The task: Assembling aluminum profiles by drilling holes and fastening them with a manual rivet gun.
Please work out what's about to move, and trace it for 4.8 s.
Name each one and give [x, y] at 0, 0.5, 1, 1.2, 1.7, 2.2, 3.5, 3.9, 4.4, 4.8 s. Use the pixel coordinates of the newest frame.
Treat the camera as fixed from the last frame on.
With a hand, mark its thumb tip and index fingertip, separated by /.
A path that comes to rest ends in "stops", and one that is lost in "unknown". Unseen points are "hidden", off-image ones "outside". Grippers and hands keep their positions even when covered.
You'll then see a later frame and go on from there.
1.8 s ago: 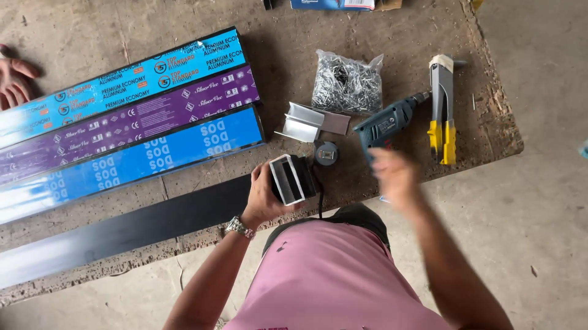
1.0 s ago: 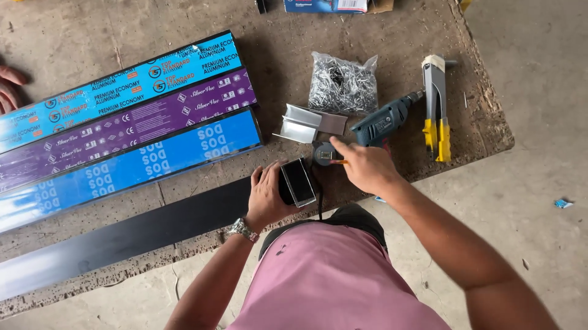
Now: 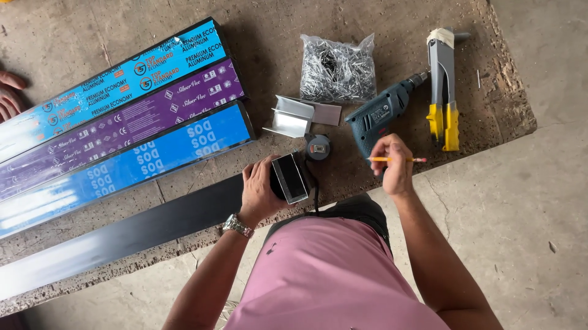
short rectangular aluminum tube offcut: [289, 179] [290, 178] [289, 179] [290, 176] [291, 173] [250, 90] [276, 72] stops
yellow pencil: [397, 159] [359, 154] hidden hidden hidden [364, 116] [381, 69] stops
teal corded electric drill: [380, 112] [380, 112] [380, 112] [380, 112] [380, 112] [380, 112] [377, 119] [444, 175] [318, 236] [299, 240]
left hand: [295, 208]/[277, 158] [294, 207]/[277, 158] [297, 205]/[277, 157] [297, 206]/[277, 155] [296, 207]/[276, 157] [275, 122]/[226, 85] [289, 215]/[276, 200] [293, 220]/[281, 201] [296, 219]/[277, 189] [297, 218]/[270, 187]
right hand: [391, 143]/[373, 149] [356, 157]/[347, 148] [288, 166]/[281, 165] [286, 174]/[284, 179] [286, 181]/[286, 186] [365, 128]/[367, 124] [359, 151]/[395, 104] [430, 224]/[425, 193] [315, 266]/[319, 218] [297, 269]/[295, 219]

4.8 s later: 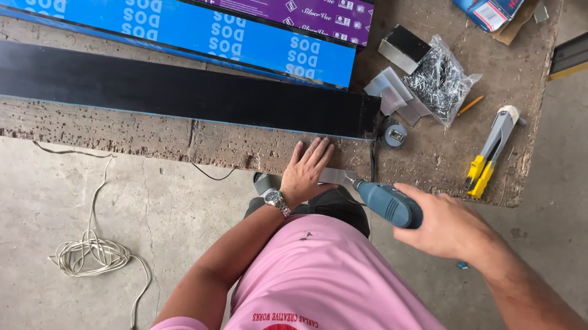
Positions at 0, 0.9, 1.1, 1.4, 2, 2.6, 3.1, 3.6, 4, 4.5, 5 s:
teal corded electric drill: [389, 204] [376, 195] [373, 197] [376, 197] [378, 198] [382, 203] [370, 200] [363, 198] [368, 187] [358, 185] [354, 190]
right hand: [396, 228]/[393, 184] [372, 217]/[381, 185] [369, 219]/[382, 188] [376, 221]/[379, 180] [383, 223]/[380, 181] [385, 225]/[391, 186] [373, 222]/[382, 186] [359, 220]/[372, 184] [366, 206]/[378, 176] [352, 208]/[368, 176] [347, 213]/[365, 179]

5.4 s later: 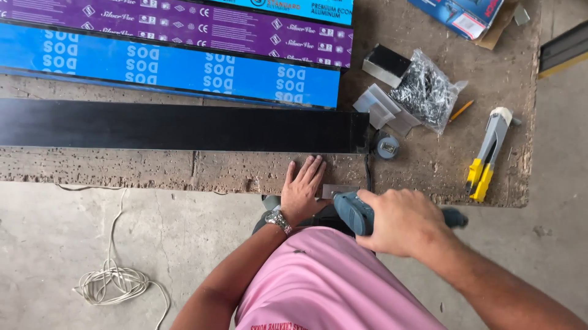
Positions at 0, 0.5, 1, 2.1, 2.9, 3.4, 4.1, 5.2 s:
teal corded electric drill: [354, 213] [372, 226] [511, 148] [469, 135] [469, 135] [469, 135] [483, 119] [418, 152]
small aluminum angle bracket: [338, 192] [340, 193] [342, 183] [305, 134] [364, 135] [361, 153] [356, 157] [355, 158]
long black aluminum profile: [184, 127] [184, 127] [184, 127] [170, 129] [184, 141] stops
left hand: [330, 206]/[325, 165] [330, 204]/[327, 165] [341, 195]/[334, 186] [291, 162]/[303, 106] [365, 174]/[369, 152] [358, 185]/[356, 131] [351, 183]/[348, 132] [353, 184]/[350, 135]
right hand: [351, 238]/[359, 202] [371, 249]/[379, 208] [491, 174]/[527, 141] [500, 152]/[507, 156] [358, 137]/[365, 124] [362, 155]/[371, 136] [467, 142]/[510, 112] [428, 179]/[422, 140]

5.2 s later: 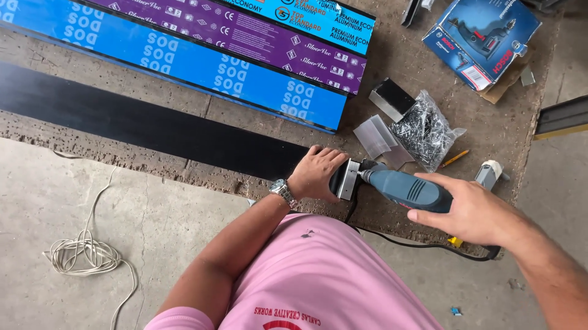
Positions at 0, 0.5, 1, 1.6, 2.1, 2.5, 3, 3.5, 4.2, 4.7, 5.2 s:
teal corded electric drill: [407, 189] [409, 190] [406, 189] [390, 185] [395, 179] [391, 178] [388, 175] [391, 180] [389, 178] [386, 180] [388, 183]
right hand: [411, 217]/[413, 178] [411, 213]/[414, 176] [409, 213]/[413, 175] [392, 207]/[394, 169] [398, 199]/[399, 166] [394, 199]/[394, 166] [391, 196]/[393, 168] [395, 198]/[396, 164] [391, 198]/[392, 166] [390, 200]/[391, 166] [394, 206]/[392, 166]

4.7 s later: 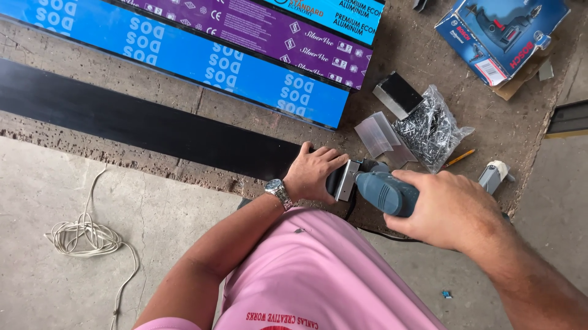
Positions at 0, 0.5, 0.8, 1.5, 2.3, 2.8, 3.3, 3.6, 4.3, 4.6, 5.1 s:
teal corded electric drill: [386, 193] [388, 196] [383, 198] [472, 201] [435, 186] stops
yellow-handled rivet gun: [490, 180] [490, 180] [490, 180] [490, 180] [470, 199] [536, 313] outside [550, 265] [499, 208] [517, 246] [378, 217]
left hand: [335, 203]/[347, 156] [335, 203]/[347, 156] [335, 203]/[347, 155] [331, 202]/[343, 158] [408, 164]/[409, 142] [426, 118]/[429, 113] [489, 116]/[494, 117] outside [442, 246]/[454, 216] [416, 239]/[429, 203] [333, 203]/[344, 155]
right hand: [389, 217]/[391, 178] [392, 222]/[393, 177] [389, 221]/[388, 174] [466, 230]/[477, 181] [457, 198]/[493, 196] [521, 305]/[527, 304] outside/[538, 328] [571, 277]/[521, 269] [541, 223]/[492, 168] [471, 249]/[494, 206] [358, 226]/[373, 208]

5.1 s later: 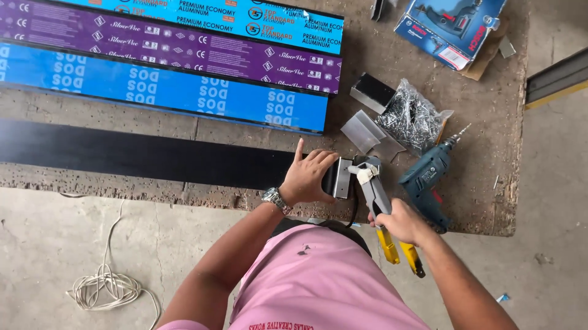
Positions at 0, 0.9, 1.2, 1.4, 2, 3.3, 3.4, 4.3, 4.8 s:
yellow-handled rivet gun: [381, 209] [383, 205] [380, 207] [379, 208] [378, 204] [382, 199] [384, 201] [371, 202] [379, 207]
right hand: [364, 221]/[376, 203] [374, 221]/[379, 200] [372, 225]/[379, 205] [370, 219]/[377, 210] [359, 213]/[376, 211] [373, 207]/[380, 194] [373, 209]/[383, 195] [359, 207]/[376, 201] [361, 217]/[375, 204]

